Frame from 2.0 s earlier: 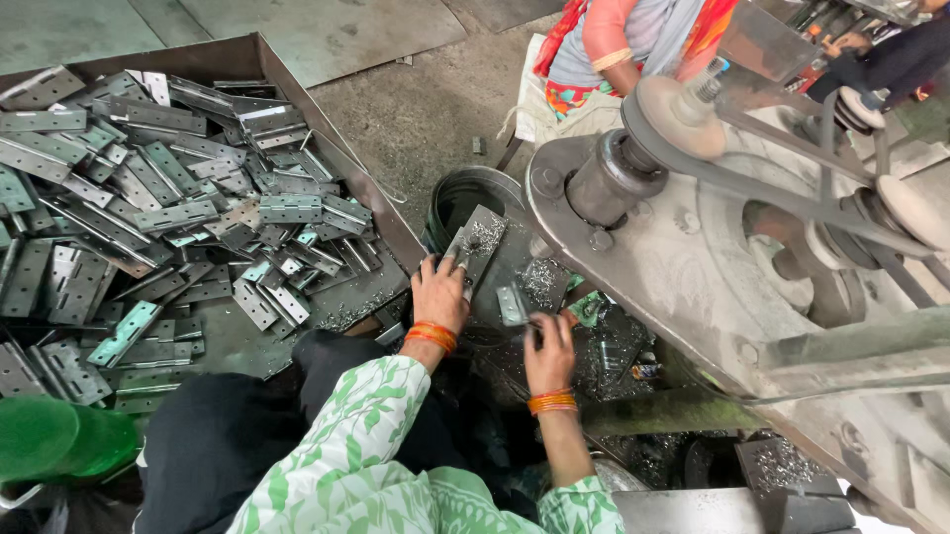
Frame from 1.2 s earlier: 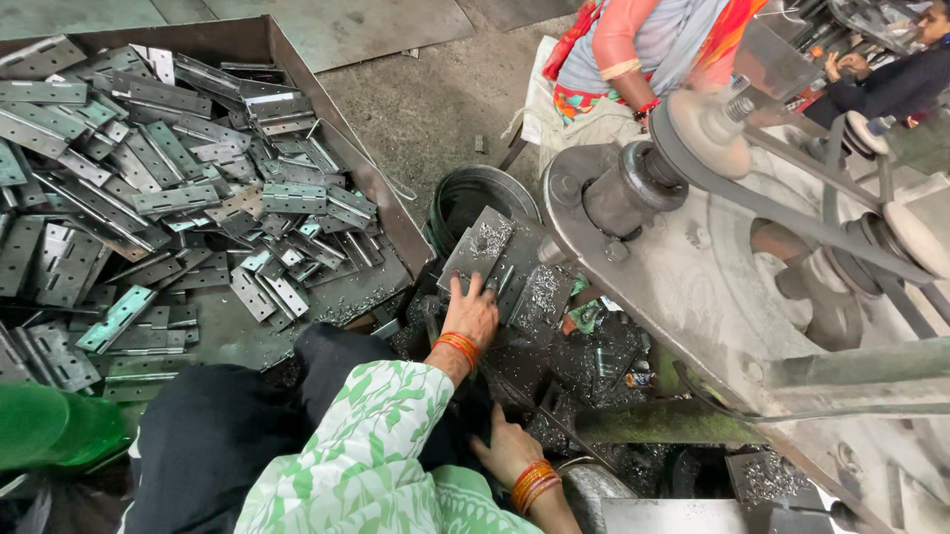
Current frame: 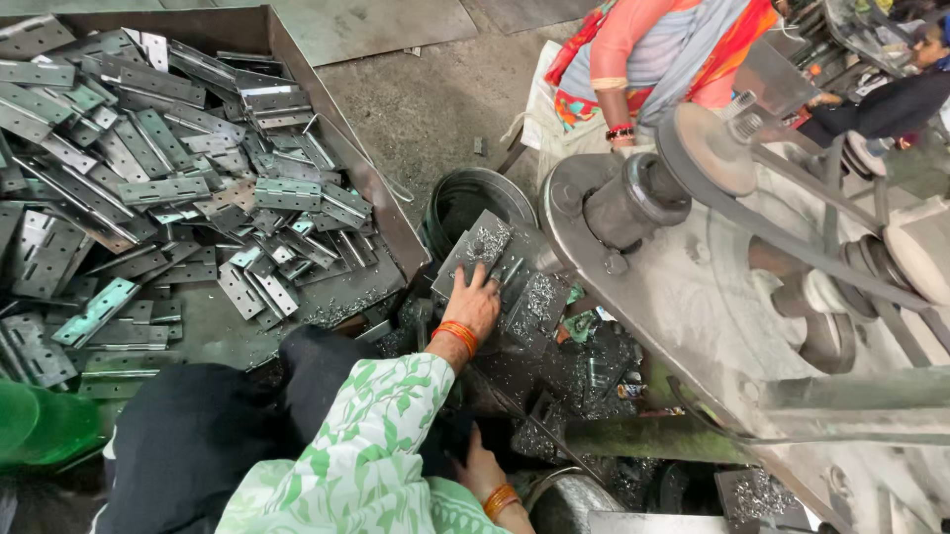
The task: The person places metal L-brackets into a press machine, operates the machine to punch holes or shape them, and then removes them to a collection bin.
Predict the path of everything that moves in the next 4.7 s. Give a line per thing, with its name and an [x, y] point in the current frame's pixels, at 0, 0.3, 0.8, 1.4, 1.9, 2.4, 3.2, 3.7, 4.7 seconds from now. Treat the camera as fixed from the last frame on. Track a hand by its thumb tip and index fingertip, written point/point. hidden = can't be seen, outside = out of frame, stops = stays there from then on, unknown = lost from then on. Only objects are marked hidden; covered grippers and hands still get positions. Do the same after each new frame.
perforated steel hinge bracket: [242, 291] [242, 291] [242, 291] [242, 291] [242, 291] [225, 297] [375, 276] [356, 345] [282, 384]
cloth-wrapped machine lever: [453, 438] [452, 443] [465, 415] [475, 417] [480, 412] [484, 412] [493, 409] [524, 439] [482, 423]
left hand: [490, 308]/[490, 296] [496, 301]/[497, 290] [493, 305]/[496, 294] [470, 274]/[465, 260] [257, 314]/[234, 301] [243, 320]/[238, 312] [330, 301]/[333, 266] [307, 323]/[279, 284] [269, 337]/[243, 301]
right hand: [450, 449]/[477, 415] [446, 457]/[473, 424] [466, 439]/[485, 411] [468, 439]/[493, 411] [477, 424]/[493, 389] [482, 423]/[496, 389] [482, 418]/[495, 385] [502, 455]/[525, 406] [478, 423]/[486, 391]

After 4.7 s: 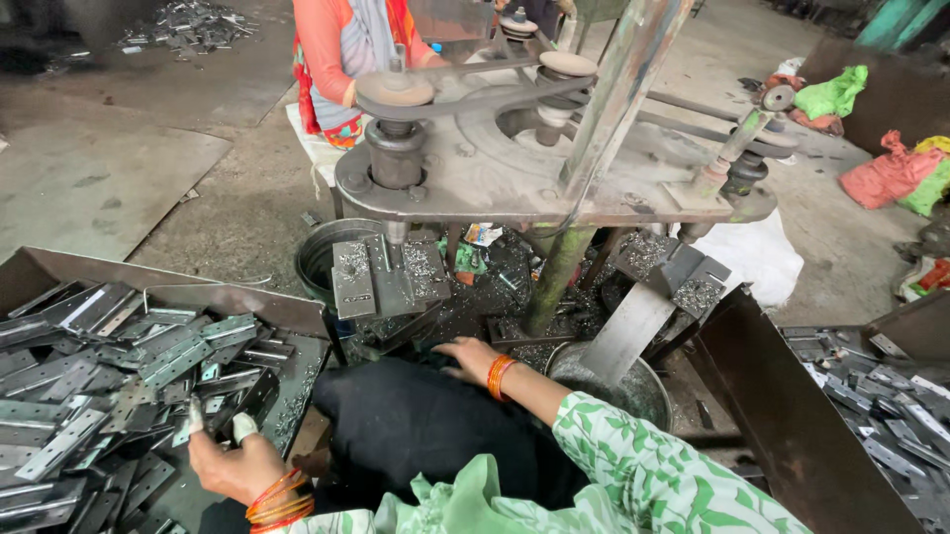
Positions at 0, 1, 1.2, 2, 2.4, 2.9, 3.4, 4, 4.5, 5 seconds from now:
perforated steel hinge bracket: [249, 403] [304, 363] [329, 352] [349, 348] [348, 357] [382, 370] [449, 384] [481, 412] [437, 377] [395, 350]
cloth-wrapped machine lever: [438, 360] [455, 342] stops
left hand: [241, 423]/[201, 413] [293, 374]/[260, 353] [313, 364]/[287, 346] [305, 369]/[280, 344] [309, 366]/[281, 337] [329, 377]/[300, 342] [380, 390]/[355, 370] [386, 423]/[357, 411] [374, 417]/[352, 394] [369, 412]/[353, 363]
right hand: [447, 370]/[435, 347] [621, 320]/[602, 309] [619, 316]/[608, 304] [526, 411]/[524, 401] [514, 354]/[508, 349] [502, 405]/[475, 385] [458, 432]/[442, 419] [449, 360]/[429, 347] [419, 366]/[392, 350] [491, 375]/[478, 363]

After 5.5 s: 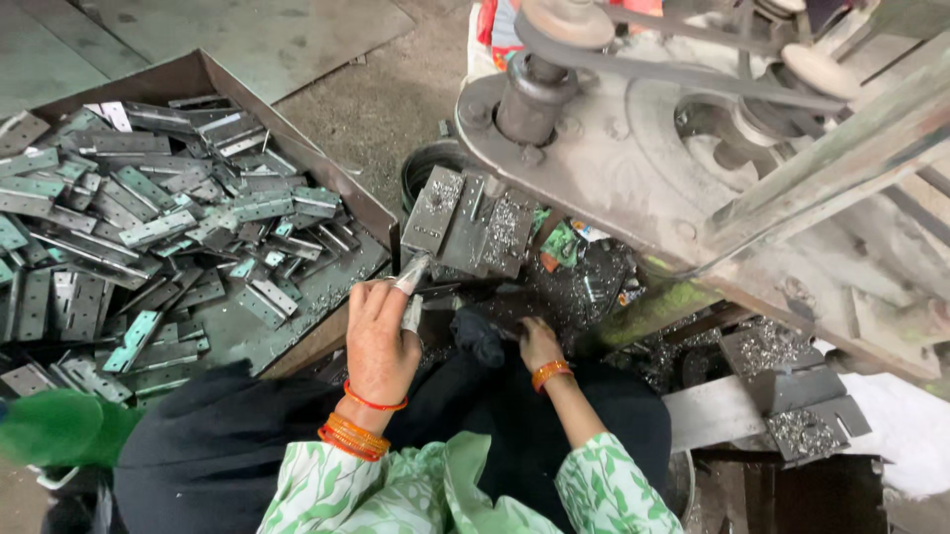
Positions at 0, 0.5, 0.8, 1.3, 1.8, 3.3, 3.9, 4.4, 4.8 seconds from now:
perforated steel hinge bracket: [430, 291] [464, 233] [464, 238] [465, 227] [467, 222] [465, 209] [446, 257] [485, 266] [466, 260]
cloth-wrapped machine lever: [478, 335] [482, 329] [471, 327] [467, 394] [463, 397] [465, 369] [462, 359] [479, 303] [479, 303]
left hand: [398, 326]/[415, 277] [465, 283]/[480, 264] [453, 278]/[453, 261] [454, 274]/[453, 267] [456, 254]/[457, 246] [457, 247]/[456, 239] [441, 290]/[444, 278] [455, 264]/[460, 252] [443, 283]/[443, 259]
right hand: [523, 333]/[519, 315] [501, 335]/[496, 314] [466, 350]/[488, 316] [459, 420]/[487, 385] [460, 414]/[486, 379] [469, 394]/[486, 356] [470, 369]/[480, 339] [511, 274]/[515, 267] [490, 279]/[486, 261]

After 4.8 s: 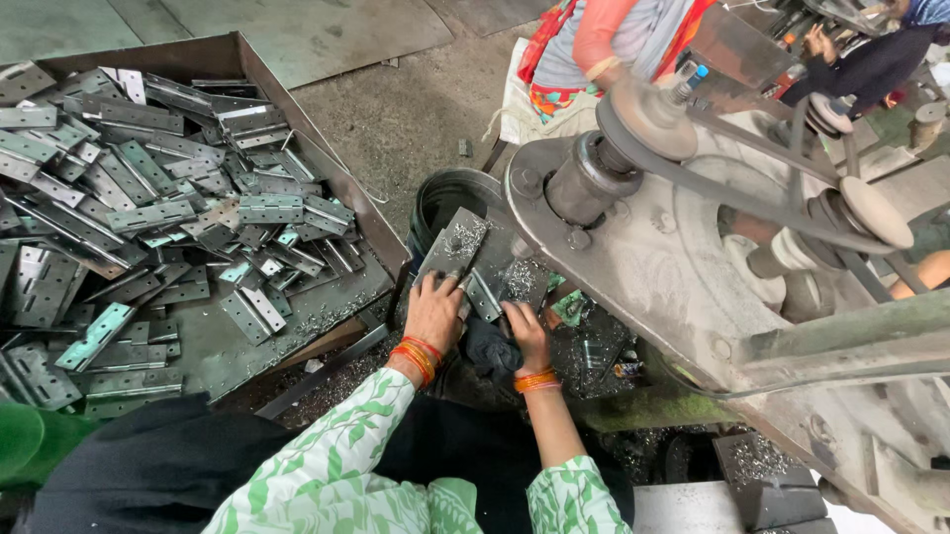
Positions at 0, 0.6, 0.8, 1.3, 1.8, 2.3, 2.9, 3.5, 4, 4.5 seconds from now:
perforated steel hinge bracket: [481, 297] [480, 285] [476, 281] [484, 273] [488, 263] [488, 256] [494, 239] hidden hidden hidden
cloth-wrapped machine lever: [488, 349] [488, 349] [484, 336] [449, 438] [450, 436] [459, 419] [463, 414] [477, 402] stops
left hand: [452, 316]/[457, 291] [458, 309]/[462, 296] [462, 305]/[464, 297] [467, 297]/[468, 288] [470, 289]/[473, 279] [473, 281]/[476, 271] [480, 273]/[480, 265] [314, 271]/[284, 251] [278, 307]/[240, 306] [279, 315]/[243, 307]
right hand: [502, 321]/[502, 302] [506, 313]/[499, 293] [496, 335]/[497, 312] [452, 455]/[473, 431] [450, 453]/[475, 431] [456, 444]/[482, 427] [457, 440]/[485, 419] [471, 426]/[501, 404] [470, 424]/[503, 406] [469, 425]/[494, 404]

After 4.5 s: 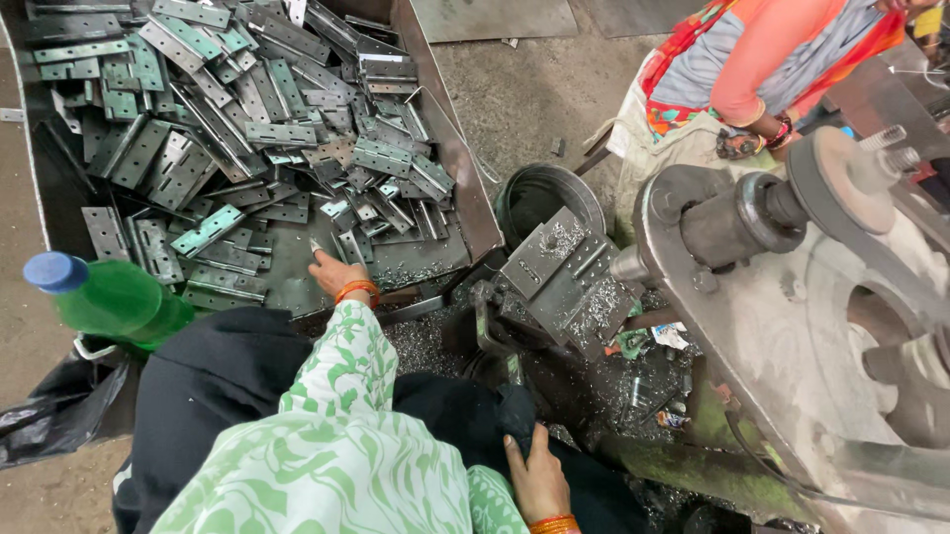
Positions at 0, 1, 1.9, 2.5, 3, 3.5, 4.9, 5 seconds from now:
perforated steel hinge bracket: [325, 249] [576, 299] [572, 282] [577, 276] [582, 271] [582, 269] [548, 313] [555, 305]
cloth-wrapped machine lever: [517, 415] [522, 410] [491, 417] [482, 414] [481, 419] [480, 426] [514, 401] [512, 401]
left hand: [349, 269]/[319, 252] [539, 310]/[554, 290] [539, 313]/[538, 304] [538, 312]/[540, 301] [548, 299]/[550, 290] [548, 296]/[552, 287] [520, 329]/[526, 315] [528, 318]/[532, 305]
right hand: [509, 439]/[537, 424] [514, 433]/[536, 428] [481, 447]/[516, 414] [465, 444]/[507, 417] [469, 446]/[505, 421] [469, 449]/[505, 425] [501, 424]/[533, 394] [498, 425]/[531, 396]

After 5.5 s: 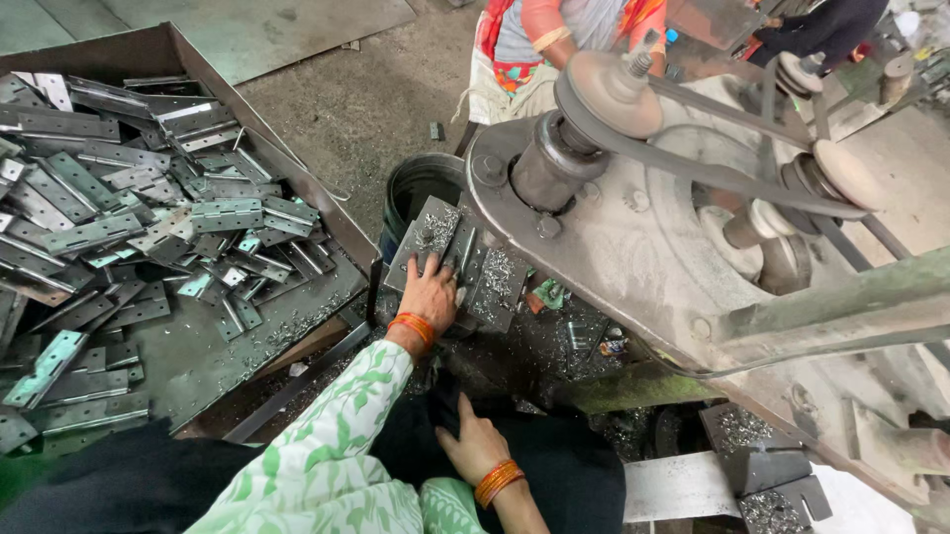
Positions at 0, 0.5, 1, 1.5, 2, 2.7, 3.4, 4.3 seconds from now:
perforated steel hinge bracket: [465, 267] [451, 299] [473, 319] [457, 295] [458, 282] [468, 270] [466, 254] [469, 241]
cloth-wrapped machine lever: [444, 403] [442, 406] [447, 401] [447, 401] [442, 410] [444, 415] [443, 410] [435, 429]
left hand: [451, 293]/[450, 277] [429, 335]/[433, 318] [442, 308]/[447, 297] [440, 337]/[440, 309] [447, 309]/[445, 298] [451, 303]/[453, 292] [452, 286]/[452, 280] [460, 277]/[458, 267]
right hand: [440, 432]/[467, 393] [438, 430]/[465, 392] [488, 334]/[497, 310] [458, 344]/[458, 310] [440, 439]/[464, 382] [438, 433]/[466, 389] [442, 431]/[464, 390] [430, 443]/[453, 406]

